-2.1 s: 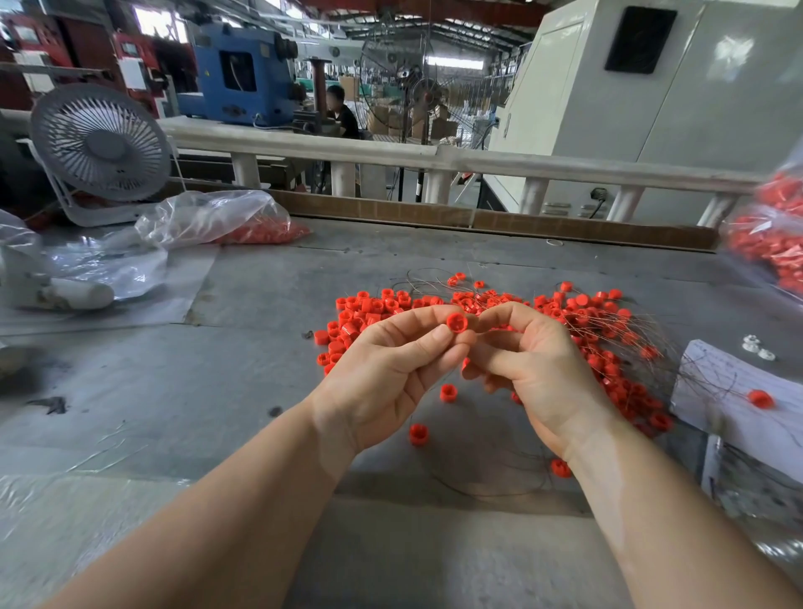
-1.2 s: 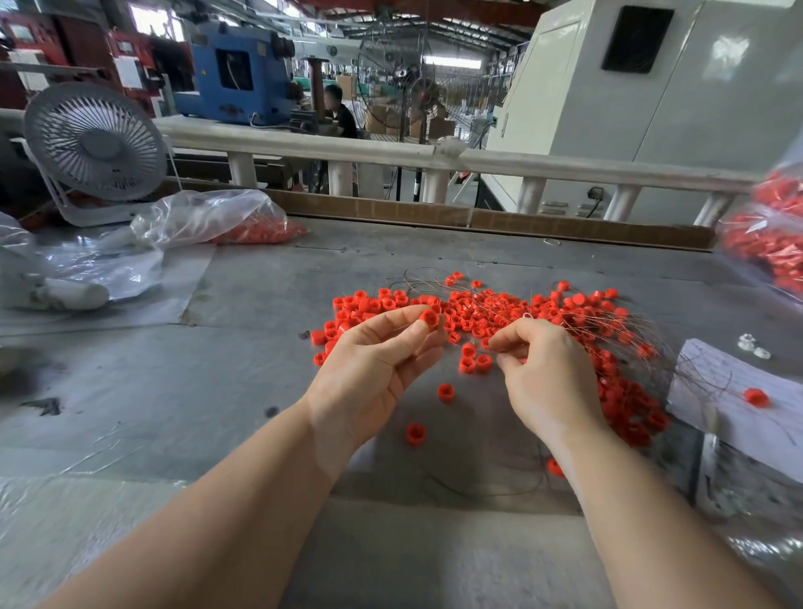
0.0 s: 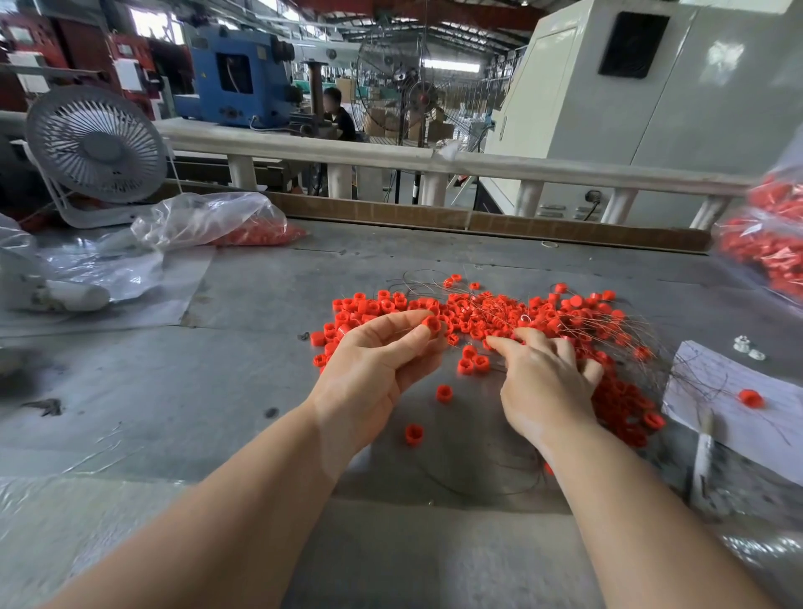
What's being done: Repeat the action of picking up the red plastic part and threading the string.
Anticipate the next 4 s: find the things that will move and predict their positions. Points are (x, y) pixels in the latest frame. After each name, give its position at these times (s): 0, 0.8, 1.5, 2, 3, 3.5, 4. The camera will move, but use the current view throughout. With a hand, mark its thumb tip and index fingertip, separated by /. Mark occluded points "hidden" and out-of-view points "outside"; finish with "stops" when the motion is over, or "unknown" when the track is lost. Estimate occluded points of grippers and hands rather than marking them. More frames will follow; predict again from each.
red plastic cap: (432, 324) (440, 327) (444, 328) (444, 328) (441, 326) (443, 330) (446, 331)
small red plastic insert with thin wire: hidden hidden hidden (487, 335) (473, 324) (466, 320) (461, 320)
left hand: (429, 329)/(436, 317) (437, 332)/(446, 319) stops
right hand: (523, 361)/(485, 321) (517, 353)/(493, 338) (496, 354)/(480, 344) (493, 334)/(487, 332) (470, 328)/(471, 318) (458, 327)/(461, 321) (458, 324)/(461, 317)

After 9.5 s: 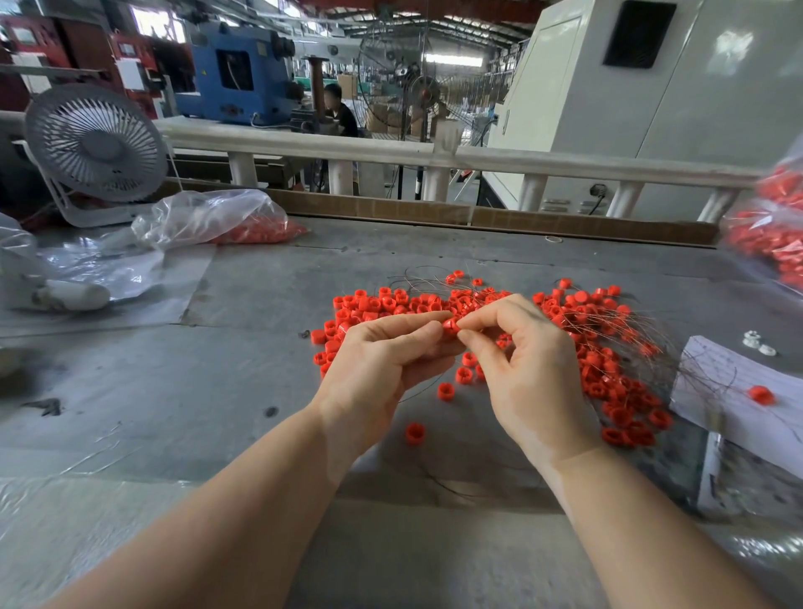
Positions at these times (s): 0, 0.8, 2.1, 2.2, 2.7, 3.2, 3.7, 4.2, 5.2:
red plastic cap: (450, 326) (449, 326) (448, 328) (449, 328) (451, 330) (450, 326) (462, 329) (467, 331) (447, 323)
left hand: (439, 328)/(457, 314) (445, 333)/(455, 315) (449, 336)/(452, 323) (449, 334)/(453, 323) (447, 337)/(455, 321) (446, 333)/(454, 323) (424, 345)/(468, 330) (424, 353)/(470, 330) (449, 332)/(453, 308)
right hand: (459, 327)/(455, 329) (458, 326)/(454, 330) (457, 331)/(451, 333) (457, 331)/(452, 334) (458, 329)/(452, 330) (438, 346)/(447, 330) (454, 330)/(463, 334) (462, 335)/(471, 340) (475, 325)/(466, 310)

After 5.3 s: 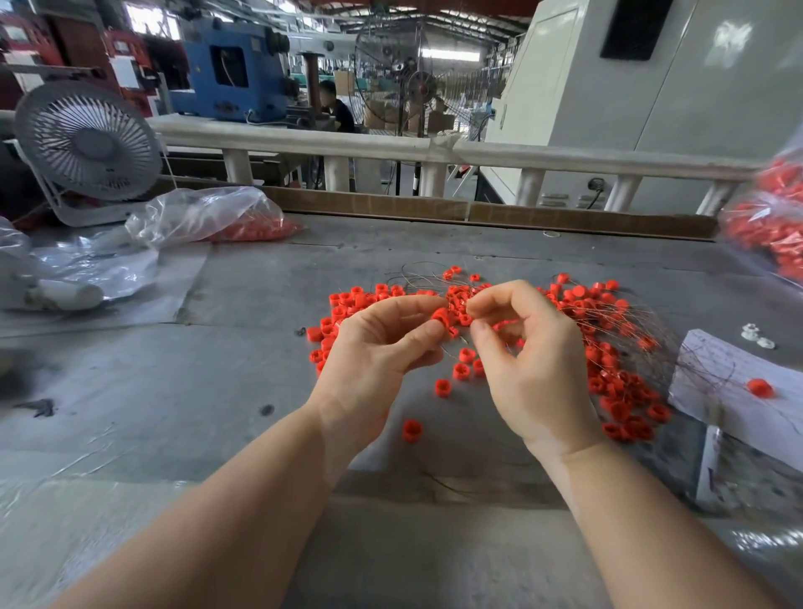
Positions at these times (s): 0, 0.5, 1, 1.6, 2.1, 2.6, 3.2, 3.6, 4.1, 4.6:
red plastic cap: (440, 316) (445, 316) (446, 320) (446, 322) (448, 317) (459, 321) (461, 318) (463, 318) (466, 317) (455, 323)
left hand: (444, 326)/(449, 305) (448, 321)/(456, 306) (447, 327)/(459, 310) (450, 327)/(459, 313) (463, 323)/(466, 308) (467, 334)/(467, 315) (466, 328)/(471, 324) (458, 331)/(460, 336) (469, 338)/(479, 314) (473, 334)/(462, 328)
right hand: (474, 315)/(465, 307) (435, 324)/(443, 317) (440, 327)/(452, 332) (440, 329)/(452, 337) (450, 319)/(444, 324) (465, 318)/(462, 332) (465, 319)/(469, 341) (457, 325)/(461, 352) (472, 304)/(459, 328) (464, 313)/(452, 337)

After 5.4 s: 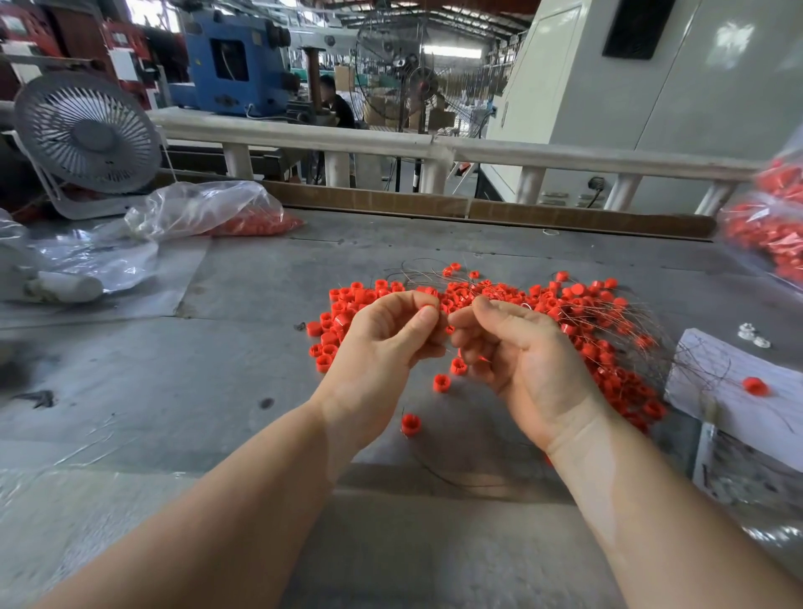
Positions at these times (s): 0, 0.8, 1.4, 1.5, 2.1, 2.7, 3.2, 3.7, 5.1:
left hand: (432, 310)/(445, 311) (455, 322)/(459, 304) (453, 327)/(466, 315) (457, 325)/(465, 313) (442, 323)/(441, 319) (450, 324)/(458, 316) (451, 321)/(454, 301) (452, 327)/(452, 311) (441, 320)/(452, 300)
right hand: (472, 306)/(445, 327) (464, 309)/(473, 313) (456, 316)/(461, 322) (456, 313)/(463, 319) (450, 320)/(453, 307) (452, 308)/(454, 313) (445, 326)/(445, 311) (443, 321)/(449, 315) (441, 318)/(449, 314)

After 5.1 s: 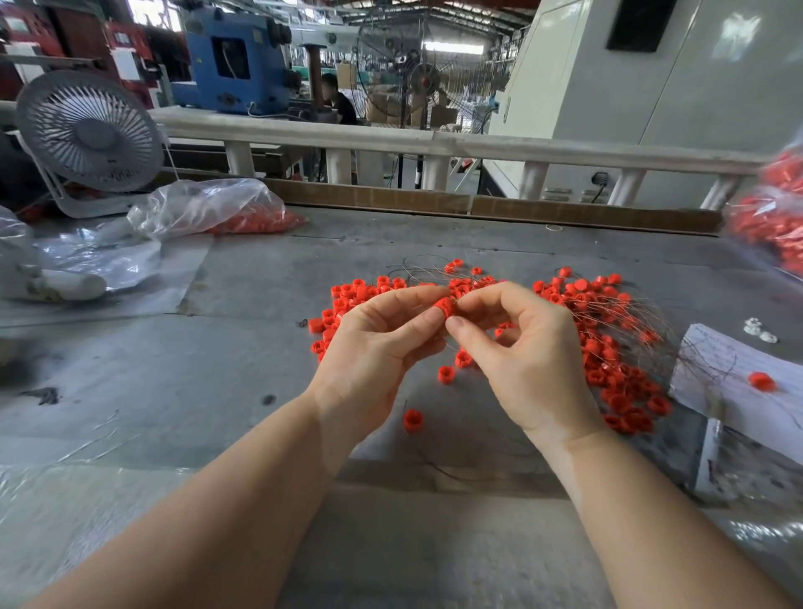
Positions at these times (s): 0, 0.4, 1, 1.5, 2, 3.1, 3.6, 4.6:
left hand: (443, 315)/(454, 296) (447, 315)/(460, 298) (455, 331)/(462, 305) (456, 324)/(461, 301) (457, 316)/(460, 295) stops
right hand: (443, 314)/(451, 310) (440, 310)/(443, 299) (454, 312)/(452, 307) (455, 310)/(454, 309) (457, 306)/(455, 310) (454, 305)/(474, 323) (443, 315)/(450, 284) (446, 312)/(453, 283)

